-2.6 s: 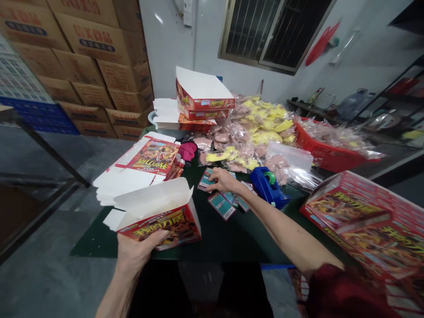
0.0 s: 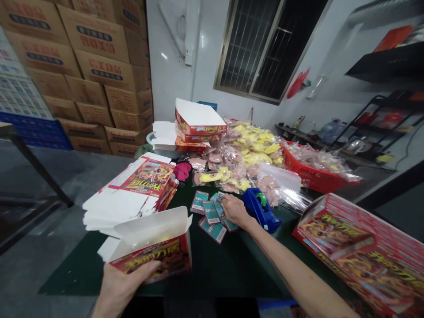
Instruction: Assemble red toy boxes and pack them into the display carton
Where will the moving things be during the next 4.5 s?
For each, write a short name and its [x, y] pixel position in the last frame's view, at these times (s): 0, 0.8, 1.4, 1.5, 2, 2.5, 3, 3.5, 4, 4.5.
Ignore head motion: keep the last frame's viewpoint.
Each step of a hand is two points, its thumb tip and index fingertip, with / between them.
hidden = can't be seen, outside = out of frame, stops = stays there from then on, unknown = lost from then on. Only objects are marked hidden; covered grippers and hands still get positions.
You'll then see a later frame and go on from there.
red toy box: [152, 252] [155, 251] [183, 259] [184, 259] [180, 263] [173, 249] [181, 243] [182, 242] [177, 247] [177, 255]
picture trading card: [217, 204] [224, 192] [202, 229] [200, 228] [186, 227] [175, 227] [183, 222] [184, 226] [181, 230] hidden
left hand: [155, 259]/[147, 242] [158, 257]/[149, 242] [187, 265]/[187, 248] [186, 268]/[187, 249] [187, 278]/[186, 263] [173, 254]/[133, 232] [153, 241]/[163, 222] [162, 230]/[179, 222] [158, 230]/[159, 210] [156, 244]/[163, 235]
right hand: [223, 203]/[223, 207] [231, 193]/[233, 200] [221, 212]/[221, 194] [218, 212]/[215, 209] [181, 252]/[168, 245] [210, 240]/[226, 216] [201, 236]/[204, 215] [209, 226]/[201, 219] [208, 230]/[206, 217] [205, 246]/[204, 240]

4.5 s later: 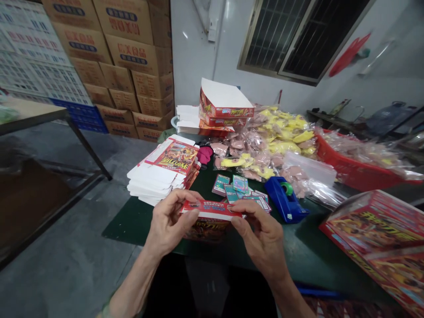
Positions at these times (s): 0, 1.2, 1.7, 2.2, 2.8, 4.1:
left hand: [192, 209]/[196, 204] [199, 221]/[197, 208] [199, 217]/[199, 205] [209, 216]/[209, 207] [209, 216]/[209, 205] [211, 216]/[203, 199]
right hand: [234, 218]/[234, 213] [225, 223]/[218, 215] [230, 227]/[242, 203] [302, 194]/[302, 195] [306, 197]/[304, 197] [226, 215]/[246, 192]

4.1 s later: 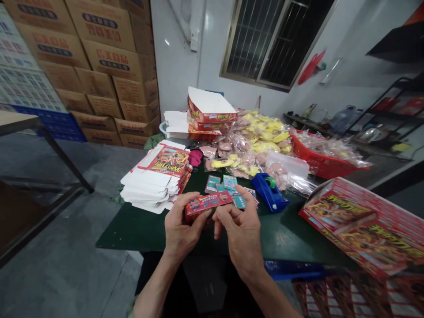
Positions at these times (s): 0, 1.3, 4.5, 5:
red toy box: [164, 162] [164, 162] [174, 158] [249, 219]
right hand: [220, 207]/[235, 187] [388, 210]/[384, 201] unknown

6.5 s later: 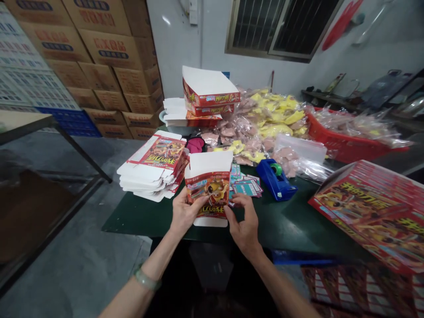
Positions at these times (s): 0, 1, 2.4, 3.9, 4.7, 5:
red toy box: [209, 190] [198, 201] [196, 208] [199, 204] stops
left hand: [207, 196]/[202, 187] [180, 197]/[187, 188] [183, 201]/[189, 196] [198, 201]/[194, 191] [197, 198]/[192, 191] [198, 200]/[191, 189]
right hand: [230, 204]/[234, 200] [223, 201]/[212, 196] [222, 201]/[219, 197] unknown

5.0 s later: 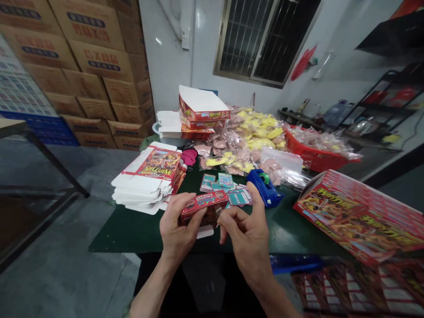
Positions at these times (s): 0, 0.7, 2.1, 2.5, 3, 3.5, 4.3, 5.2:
red toy box: [204, 210] [205, 212] [206, 209] [205, 208] [205, 209] [204, 209] [204, 209] [209, 234]
left hand: [201, 208]/[195, 196] [202, 212]/[208, 196] [201, 212]/[208, 199] [200, 210]/[206, 196] [198, 207]/[206, 196] [199, 207]/[207, 197] [197, 210]/[199, 192] [201, 244]/[203, 221]
right hand: [225, 211]/[242, 187] [214, 207]/[229, 192] [217, 213]/[226, 198] [224, 210]/[229, 196] [224, 204]/[223, 200] [226, 203]/[220, 198] [207, 200]/[223, 197] [227, 238]/[220, 222]

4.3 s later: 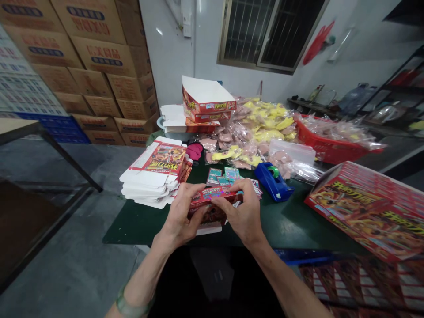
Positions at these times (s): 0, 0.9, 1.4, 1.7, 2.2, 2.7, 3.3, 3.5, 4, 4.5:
red toy box: [212, 204] [217, 229] [205, 223] [198, 219] [212, 228] [217, 224] [233, 227] [229, 221] [215, 212] [202, 213]
yellow toy in clear bag: [222, 155] [222, 155] [222, 155] [233, 145] [231, 173] [318, 164] [256, 194] [250, 191] [227, 199] [199, 203]
left hand: [205, 205]/[206, 187] [209, 239]/[211, 216] unknown
right hand: [214, 195]/[231, 192] [236, 233]/[228, 217] [229, 156]/[225, 151] [245, 140]/[237, 137] [251, 191]/[250, 159] [315, 161]/[328, 147] [265, 193]/[270, 182] [267, 198]/[260, 182] [248, 187]/[238, 194] [219, 209]/[208, 205]

